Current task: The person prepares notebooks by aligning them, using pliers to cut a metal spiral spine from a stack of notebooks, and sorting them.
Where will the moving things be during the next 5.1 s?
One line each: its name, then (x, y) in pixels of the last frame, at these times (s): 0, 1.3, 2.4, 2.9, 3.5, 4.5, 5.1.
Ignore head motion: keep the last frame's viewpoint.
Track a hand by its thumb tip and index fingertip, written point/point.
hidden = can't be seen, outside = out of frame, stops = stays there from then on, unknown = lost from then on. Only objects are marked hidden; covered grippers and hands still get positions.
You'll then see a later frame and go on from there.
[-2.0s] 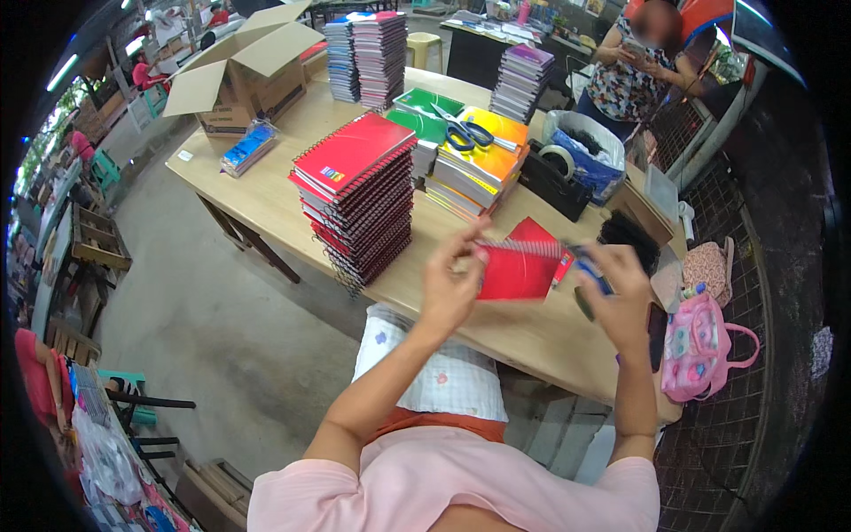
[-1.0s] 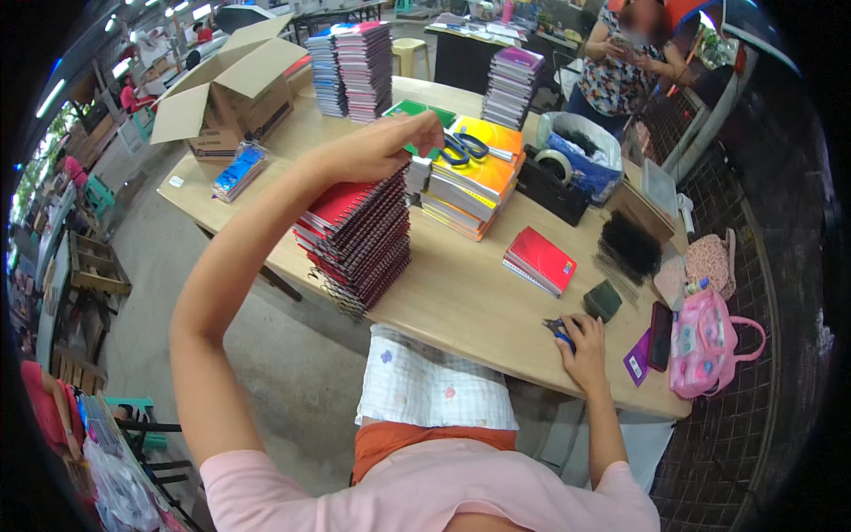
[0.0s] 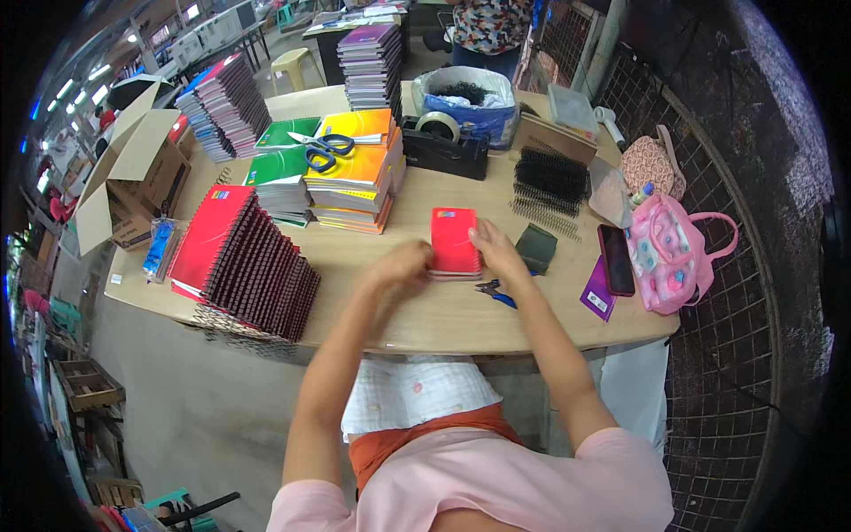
red spiral notebook: (455, 241) (432, 291) (434, 289) (433, 289) (432, 299) (435, 311) (435, 307)
dark green rubber pad: (536, 247) (536, 247) (536, 247) (536, 247) (536, 247) (460, 285) (450, 287)
black spiral coil: (545, 222) (526, 263) (501, 281) (495, 281) (490, 297) (474, 315) (479, 312)
left hand: (437, 255)/(437, 268) (423, 289)/(419, 279) (427, 284)/(415, 277) (429, 284)/(416, 277) (438, 300)/(412, 285) (444, 314)/(408, 290) (436, 304)/(406, 278)
right hand: (466, 230)/(470, 215) (513, 265)/(503, 253) (486, 286)/(481, 276) (473, 286)/(472, 272) (530, 271)/(536, 239) (470, 275)/(461, 289) (454, 280)/(465, 283)

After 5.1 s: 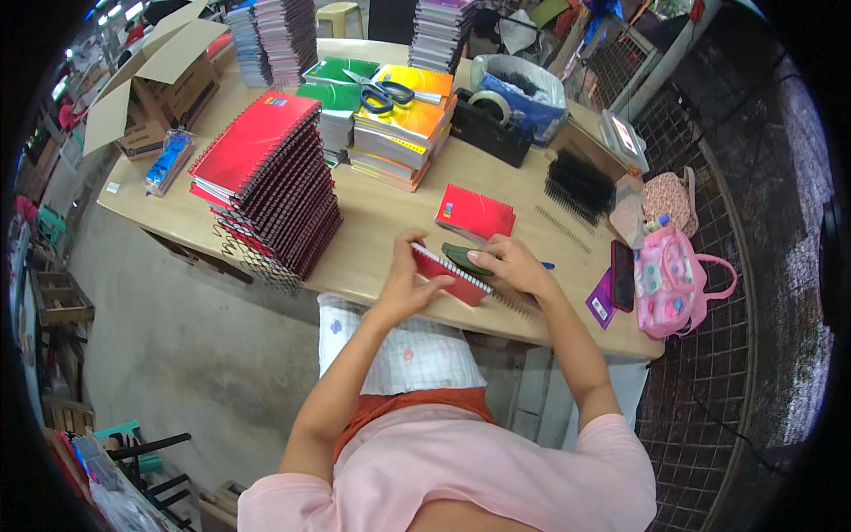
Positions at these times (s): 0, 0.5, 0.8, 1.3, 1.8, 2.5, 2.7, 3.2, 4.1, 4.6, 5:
red spiral notebook: (449, 275) (452, 279) (455, 282) (454, 281) (459, 278) (449, 296) (450, 295) (455, 278) (243, 142) stops
red spiral notebook: (476, 213) (476, 213) (476, 213) (476, 213) (476, 213) (476, 213) (476, 213) (476, 213) (476, 213) (468, 211) (451, 271)
blue-handled cutting pliers: (545, 266) (545, 266) (545, 266) (545, 266) (546, 259) (474, 254) (466, 253) (474, 264) (570, 285) stops
dark green rubber pad: (467, 259) (457, 258) (457, 251) (539, 228) stops
black spiral coil: (489, 290) (475, 285) (471, 281) (466, 264) (478, 265) (471, 281) (470, 281) (469, 256) (267, 153) stops
black spiral coil: (562, 229) (562, 229) (562, 229) (562, 229) (562, 229) hidden hidden hidden hidden (592, 232) (515, 263)
left hand: (450, 273)/(425, 240) (424, 264)/(408, 229) (424, 266)/(407, 230) (430, 261)/(409, 214) (438, 256)/(417, 213) (430, 263)/(403, 215) (431, 262)/(405, 213) (433, 256)/(416, 210) (438, 201)/(426, 180) (439, 199)/(437, 184) (437, 265)/(431, 249)
right hand: (473, 253)/(480, 259) (463, 256)/(470, 261) (463, 238)/(466, 253) (534, 255)/(550, 230) (524, 270)/(541, 246) (488, 255)/(476, 225) (486, 243)/(465, 230) (491, 272)/(485, 228) (543, 245)/(553, 236) (586, 218)/(586, 204) (508, 265)/(502, 252)

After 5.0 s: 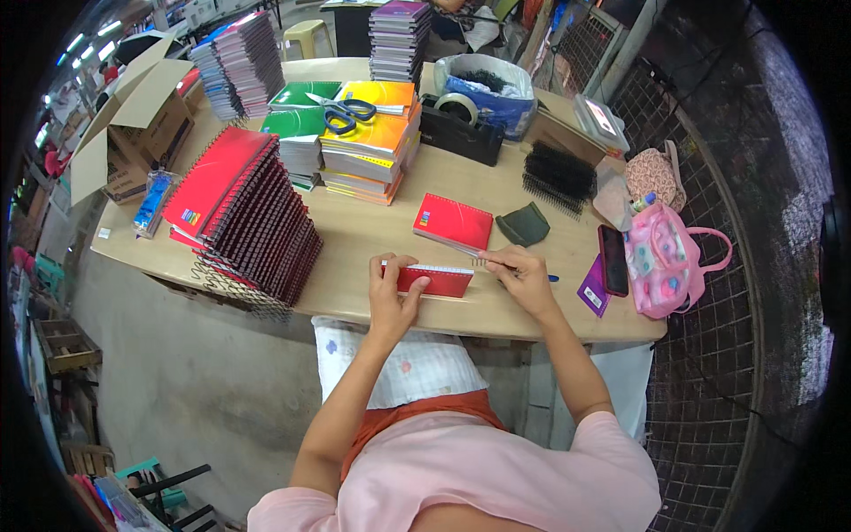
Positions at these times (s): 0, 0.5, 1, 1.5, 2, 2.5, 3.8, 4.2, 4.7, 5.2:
red spiral notebook: (433, 281) (429, 281) (431, 282) (433, 281) (431, 282) (429, 284) (440, 293) (439, 292) (444, 294) (446, 296)
dark green rubber pad: (523, 225) (523, 225) (523, 225) (523, 225) (523, 225) (523, 225) (465, 278) (470, 279) (509, 261) (477, 280)
black spiral coil: (497, 265) (495, 274) (504, 265) (499, 274) (491, 273) (487, 278) (485, 305) (486, 301) (495, 308) (480, 301)
left hand: (420, 276)/(411, 261) (425, 275)/(411, 265) (425, 276)/(411, 266) (426, 274)/(411, 267) (426, 276)/(412, 267) (430, 281)/(411, 269) (458, 300)/(424, 265) (443, 288)/(425, 268) (442, 286)/(425, 271) (436, 282)/(428, 271)
right hand: (490, 267)/(483, 255) (487, 277)/(486, 270) (492, 271)/(488, 263) (485, 279)/(480, 270) (477, 280)/(477, 269) (474, 261)/(477, 242) (471, 281)/(466, 269) (491, 273)/(475, 267) (549, 243)/(499, 254) (484, 275)/(476, 276)

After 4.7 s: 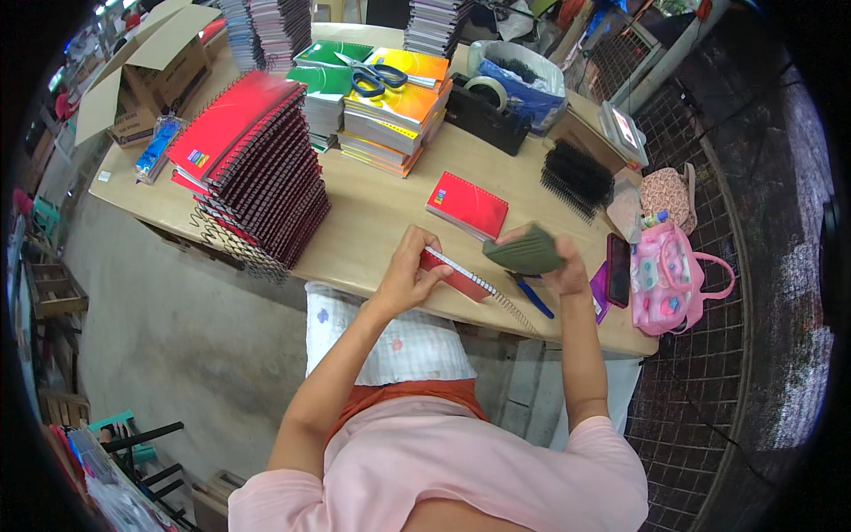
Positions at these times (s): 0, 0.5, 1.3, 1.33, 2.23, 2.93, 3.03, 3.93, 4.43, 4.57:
red spiral notebook: (456, 275) (457, 277) (458, 274) (459, 273) (458, 274) (450, 288) (448, 289) (256, 137) (236, 138) (233, 123)
blue-handled cutting pliers: (529, 291) (529, 291) (529, 291) (529, 291) (529, 291) (477, 250) (468, 247) (592, 233) (502, 281) (500, 278)
dark green rubber pad: (523, 251) (485, 267) (475, 247) (484, 246) (540, 225) hidden hidden (544, 228) stops
black spiral coil: (500, 298) (485, 288) (479, 278) (476, 271) (472, 257) (467, 272) (465, 273) (261, 104) (255, 140) (254, 129)
left hand: (448, 268)/(434, 250) (443, 263)/(436, 250) (429, 255)/(424, 244) (428, 256)/(424, 244) (434, 255)/(419, 214) (429, 258)/(409, 207) (428, 259)/(407, 207) (151, 87)/(161, 39) (302, 76)/(310, 81) (307, 52)/(324, 43)
right hand: (566, 241)/(512, 243) (494, 263)/(483, 262) (488, 245)/(475, 251) (496, 239)/(479, 247) (536, 234)/(541, 219) (484, 262)/(480, 229) (481, 255)/(469, 228) (583, 229)/(591, 195) (506, 287)/(511, 263) (510, 284)/(512, 263)

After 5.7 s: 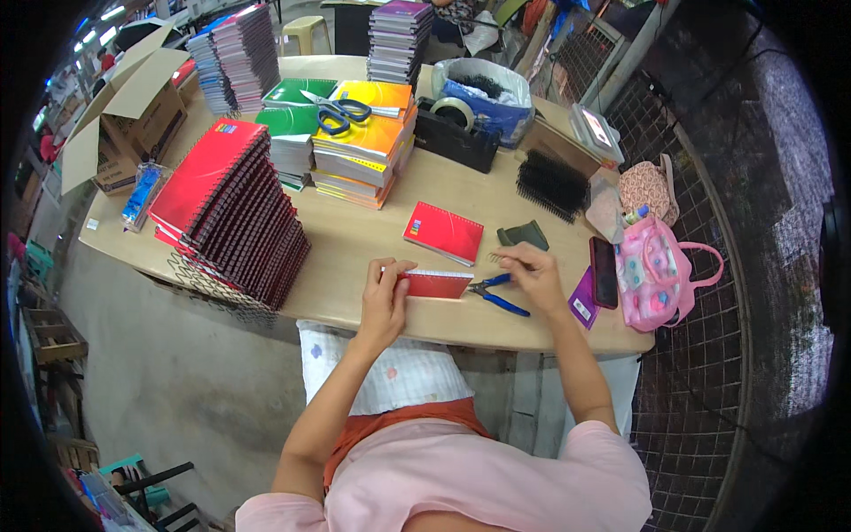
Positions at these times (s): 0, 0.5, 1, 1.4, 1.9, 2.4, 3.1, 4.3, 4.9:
black spiral coil: (511, 261) (498, 279) (490, 282) (495, 284) (485, 288) (484, 286) (498, 318) (476, 290) (483, 293)
left hand: (406, 284)/(410, 265) (422, 277)/(410, 268) (424, 279)/(411, 269) (442, 282)/(412, 267) (445, 283)/(410, 265) (445, 284)/(412, 265) (442, 301)/(406, 274) (440, 292)/(408, 276) (441, 293)/(411, 280)
right hand: (504, 264)/(497, 254) (486, 280)/(481, 272) (482, 281)/(481, 274) (481, 285)/(481, 280) (480, 291)/(480, 282) (473, 284)/(478, 278) (511, 252)/(511, 235) (470, 295)/(474, 281) (465, 297)/(474, 284)

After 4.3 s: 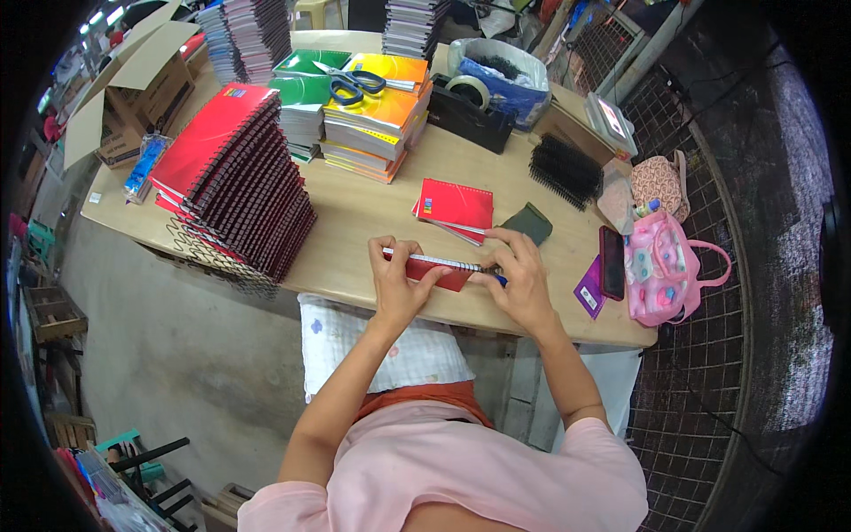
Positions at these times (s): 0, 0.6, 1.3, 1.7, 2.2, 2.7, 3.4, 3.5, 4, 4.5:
dark green rubber pad: (529, 225) (529, 225) (529, 225) (529, 225) (528, 223) (482, 270) (470, 255) (479, 257) (519, 232) (519, 263)
black spiral coil: (484, 270) (491, 274) (504, 271) (498, 274) (510, 288) (494, 296) (486, 293) (492, 292) (484, 269) (495, 283)
right hand: (478, 275)/(482, 261) (473, 277)/(482, 264) (471, 275)/(480, 266) (464, 279)/(469, 257) (527, 249)/(536, 218) (492, 276)/(480, 262) (480, 262)/(475, 260) (491, 263)/(481, 262) (531, 242)/(516, 229) (578, 258)/(524, 262)

